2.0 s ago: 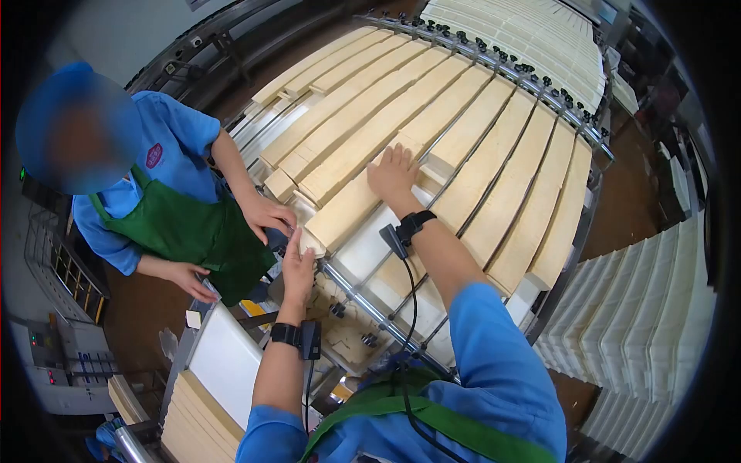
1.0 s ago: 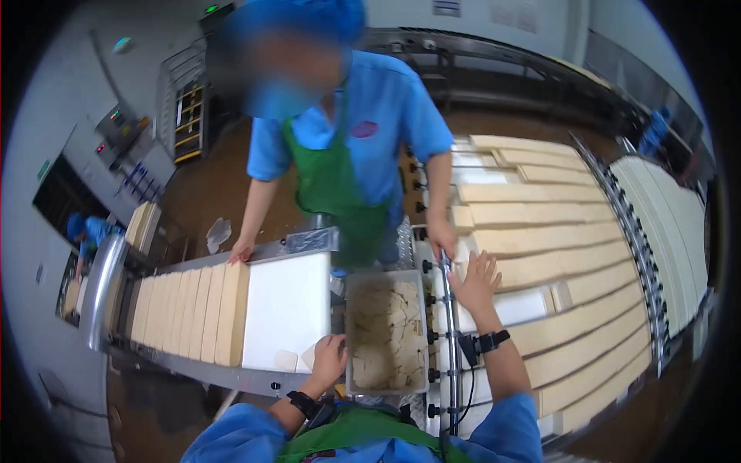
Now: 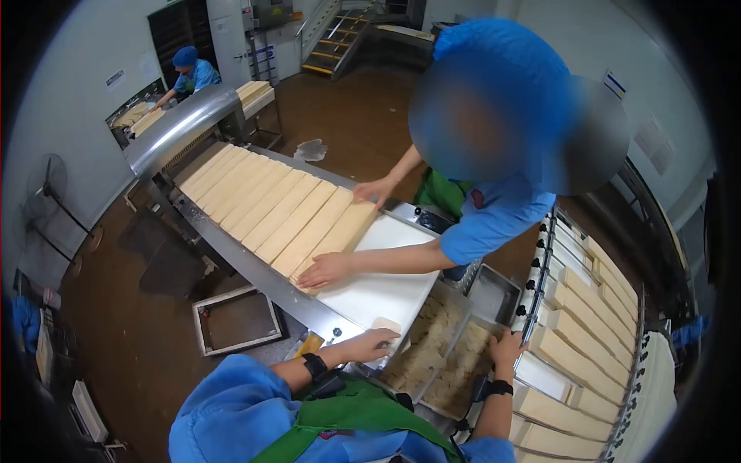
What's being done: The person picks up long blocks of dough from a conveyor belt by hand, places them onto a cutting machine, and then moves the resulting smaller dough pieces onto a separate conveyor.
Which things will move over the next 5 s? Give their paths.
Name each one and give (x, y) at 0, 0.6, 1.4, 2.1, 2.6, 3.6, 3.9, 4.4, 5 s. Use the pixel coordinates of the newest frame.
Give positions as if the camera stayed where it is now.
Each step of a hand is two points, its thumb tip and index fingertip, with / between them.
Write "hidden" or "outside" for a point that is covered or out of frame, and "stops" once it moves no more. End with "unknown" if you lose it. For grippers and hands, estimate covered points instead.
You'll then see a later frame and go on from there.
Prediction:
long beige dough block: (310, 234) (310, 234) (328, 228) (363, 249) (436, 293) (547, 377) (550, 382) (552, 384) (565, 384)
small dough end slice: hidden hidden hidden hidden hidden hidden (476, 345) (451, 334) (333, 312)
left hand: (388, 352)/(400, 336) (321, 296)/(321, 290) (313, 281)/(294, 258) (323, 286)/(316, 258) (377, 307)/(382, 276) (518, 360)/(536, 349) (525, 367)/(541, 358) (495, 354)/(509, 340) (379, 305)/(377, 299)
right hand: (493, 340)/(506, 329) (497, 334)/(500, 336) (356, 242)/(373, 226) (384, 227)/(408, 223) (466, 284)/(489, 294) (572, 388)/(566, 393) (574, 395)/(577, 401) (565, 386)/(576, 393) (477, 367)/(476, 364)

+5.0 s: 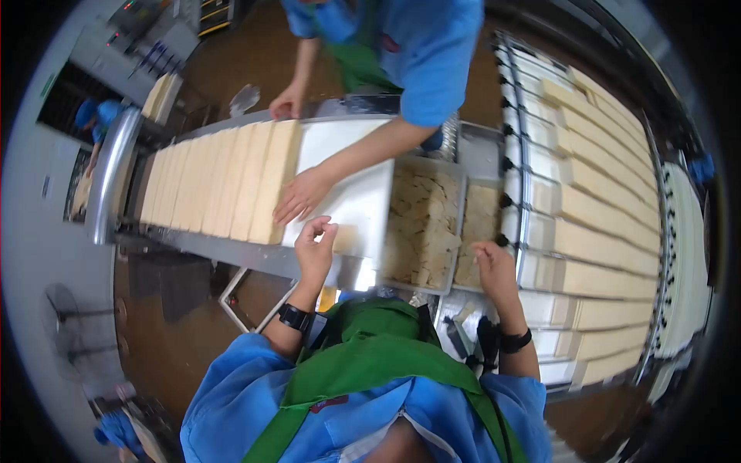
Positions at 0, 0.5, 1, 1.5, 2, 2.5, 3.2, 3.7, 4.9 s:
long beige dough block: (251, 183) (266, 179) (273, 179) (291, 183) (406, 198) (517, 374) (535, 378) (535, 372) hidden
long beige dough block: (233, 183) (233, 183) (233, 183) (233, 183) (233, 183) (233, 183) (233, 183) (233, 183) (257, 175)
small dough end slice: hidden hidden hidden hidden hidden hidden hidden (463, 247) (332, 230)
left hand: (332, 227)/(328, 220) (258, 233)/(235, 229) (272, 226)/(244, 216) (275, 227)/(252, 209) (348, 229)/(338, 191) (463, 372)/(476, 389) (498, 384)/(503, 389) (464, 260)/(465, 239) (269, 224)/(240, 212)
right hand: (476, 254)/(474, 250) (303, 243)/(304, 239) (271, 156)/(280, 132) (288, 140)/(310, 120) (445, 176)/(486, 183) (566, 372)/(565, 378) (576, 364)/(585, 372) (570, 333)/(590, 335) (300, 188)/(304, 171)

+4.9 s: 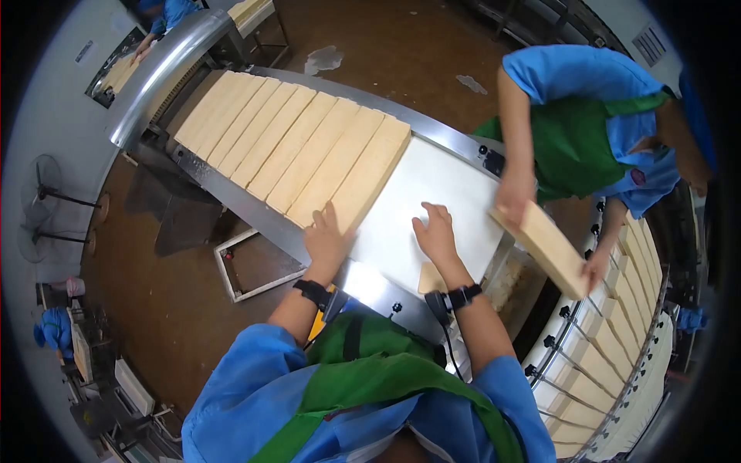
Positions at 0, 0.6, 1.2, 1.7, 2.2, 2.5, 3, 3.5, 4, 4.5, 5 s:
long beige dough block: (368, 176) (366, 178) (498, 271) (542, 432) (549, 442) (551, 442) (558, 443) (560, 437) stops
small dough end slice: hidden hidden hidden hidden (518, 431) (517, 428) (534, 380) hidden hidden hidden hidden
left hand: (355, 234)/(325, 204) (356, 238)/(332, 208) (435, 282)/(444, 246) (499, 432)/(531, 422) (511, 436)/(530, 430) (512, 425)/(527, 427) (526, 378)/(548, 370) (449, 345)/(456, 342) stops
right hand: (416, 220)/(425, 202) (379, 142)/(402, 128) (526, 260)/(548, 275) (548, 423)/(539, 429) (550, 429)/(546, 430) (547, 426)/(554, 430) (518, 412)/(540, 410) (518, 381)/(541, 371) (518, 379)/(537, 374) stops

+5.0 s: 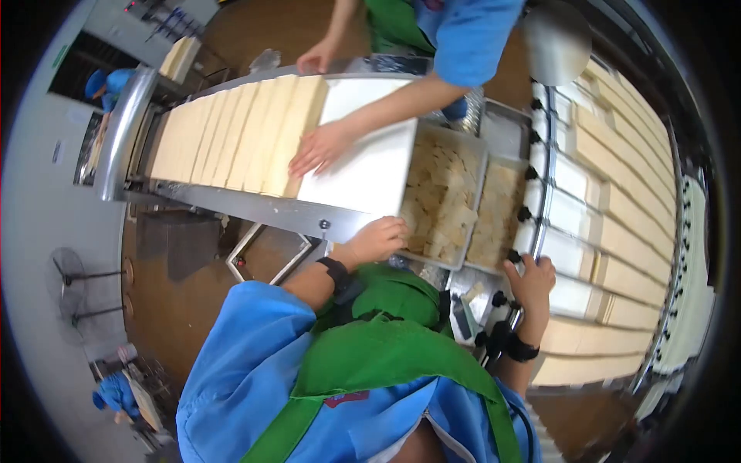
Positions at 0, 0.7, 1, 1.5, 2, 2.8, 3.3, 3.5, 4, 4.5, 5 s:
long beige dough block: (274, 133) (283, 132) (285, 129) (285, 136) (364, 132) (551, 295) (574, 305) (579, 307) (584, 301) stops
long beige dough block: hidden (250, 134) (250, 134) (250, 134) (250, 134) (250, 134) (250, 134) (250, 134) (250, 134) (250, 134) (286, 131)
small dough end slices: hidden hidden hidden hidden hidden (506, 289) (539, 298) (543, 303) (491, 208) hidden hidden
left hand: (397, 248)/(399, 243) (279, 184)/(254, 179) (286, 184)/(259, 175) (292, 188)/(266, 177) (323, 197)/(312, 167) (501, 306)/(530, 283) (530, 309)/(554, 295) (536, 303)/(560, 294) (464, 221)/(471, 192) (324, 184)/(323, 181) (278, 180)/(251, 176)
right hand: (506, 267)/(523, 259) (387, 180)/(388, 171) (310, 142)/(314, 127) (281, 98)/(295, 80) (379, 101)/(417, 91) (597, 296)/(593, 303) (599, 307)/(607, 312) (588, 298)/(602, 307) (568, 273)/(584, 273) (410, 211)/(415, 215) (316, 147)/(319, 133)

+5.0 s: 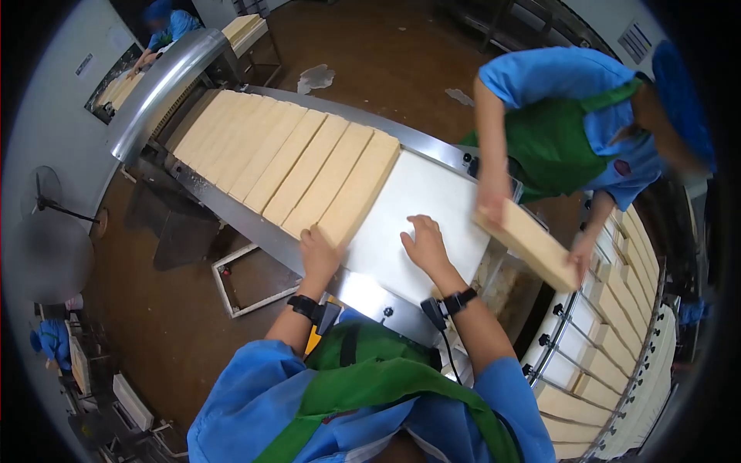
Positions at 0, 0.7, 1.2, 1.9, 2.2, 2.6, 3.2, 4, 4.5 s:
long beige dough block: (359, 189) (365, 200) (459, 255) (561, 368) (564, 371) (577, 387) stops
left hand: (342, 244)/(313, 227) (351, 249)/(325, 229) (416, 282)/(411, 251) (537, 369)/(563, 346) (542, 371)/(566, 350) (549, 370)/(567, 357) (468, 333)/(471, 329) (471, 344)/(468, 340) (471, 342)/(468, 337)
right hand: (404, 235)/(410, 219) (379, 158)/(401, 143) (497, 234)/(524, 242) (580, 374)/(574, 379) (578, 376)/(577, 383) (564, 368)/(582, 365) (547, 369)/(556, 365) (548, 367)/(554, 363) (547, 367)/(553, 359)

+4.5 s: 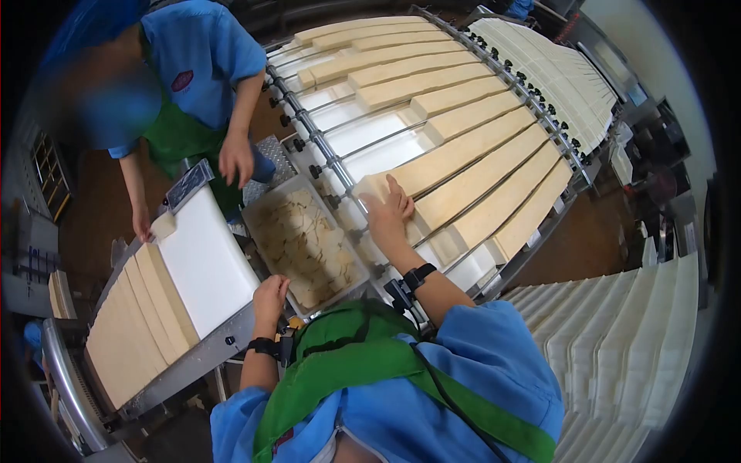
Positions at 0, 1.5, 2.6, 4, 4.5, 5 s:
long beige dough block: (415, 176) (398, 178) (398, 178) hidden hidden hidden
long beige dough block: (153, 310) (153, 310) (172, 294) (385, 148) (395, 151) (395, 151)
small dough end slice: hidden hidden hidden (348, 169) (274, 207) hidden
left hand: (290, 282)/(283, 283) (194, 322)/(182, 321) (192, 328)/(174, 338) (351, 178)/(346, 152) (282, 214)/(265, 194) (214, 303)/(201, 288)
right hand: (370, 207)/(363, 197) (315, 226)/(310, 218) (146, 267)/(147, 244) (391, 141)/(401, 130) (344, 170)/(334, 162) (341, 172)/(338, 166)

